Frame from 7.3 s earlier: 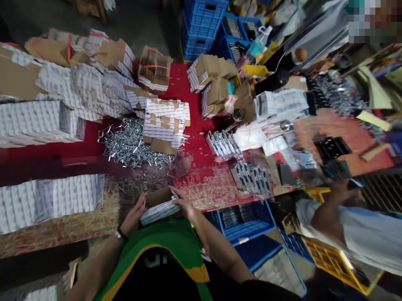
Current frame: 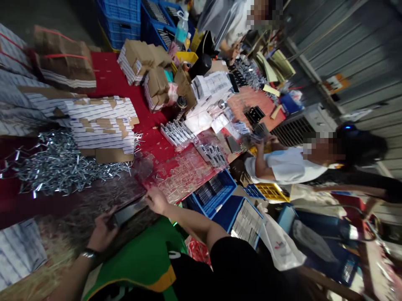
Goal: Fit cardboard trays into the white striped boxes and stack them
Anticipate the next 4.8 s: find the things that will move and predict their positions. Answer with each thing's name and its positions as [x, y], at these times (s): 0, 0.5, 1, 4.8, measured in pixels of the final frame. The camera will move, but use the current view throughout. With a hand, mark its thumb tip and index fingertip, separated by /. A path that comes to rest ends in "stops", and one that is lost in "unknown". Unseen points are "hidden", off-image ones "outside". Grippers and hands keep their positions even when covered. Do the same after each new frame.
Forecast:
left hand: [120, 222]/[111, 214] [123, 212]/[114, 207] [123, 222]/[122, 207] [98, 212]/[99, 213]

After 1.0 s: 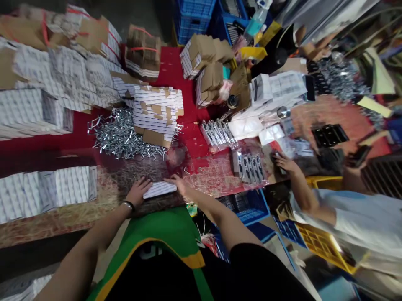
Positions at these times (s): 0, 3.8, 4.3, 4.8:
white striped box: hidden [170, 178] [166, 180] [161, 183]
bagged metal hardware piece: hidden [203, 132] [180, 188] hidden
left hand: [149, 194]/[151, 182] [134, 178]/[134, 179] [156, 188]/[155, 180] [149, 191]/[150, 180]

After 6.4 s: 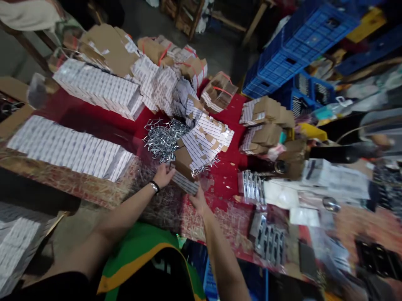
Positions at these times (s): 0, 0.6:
white striped box: [184, 181] [173, 208]
left hand: [176, 171]/[172, 165] [162, 202]/[166, 190]
right hand: [186, 192]/[190, 177] [186, 207]/[188, 197]

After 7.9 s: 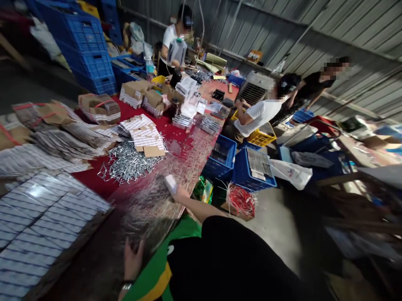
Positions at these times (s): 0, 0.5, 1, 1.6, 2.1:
stack of bagged metal hardware: [183, 122] [183, 122] [183, 122] [184, 122] [184, 134]
right hand: [172, 197]/[175, 188] [169, 195]/[169, 194] [208, 124]/[212, 115] [191, 116]/[194, 118] [191, 130]/[191, 132]

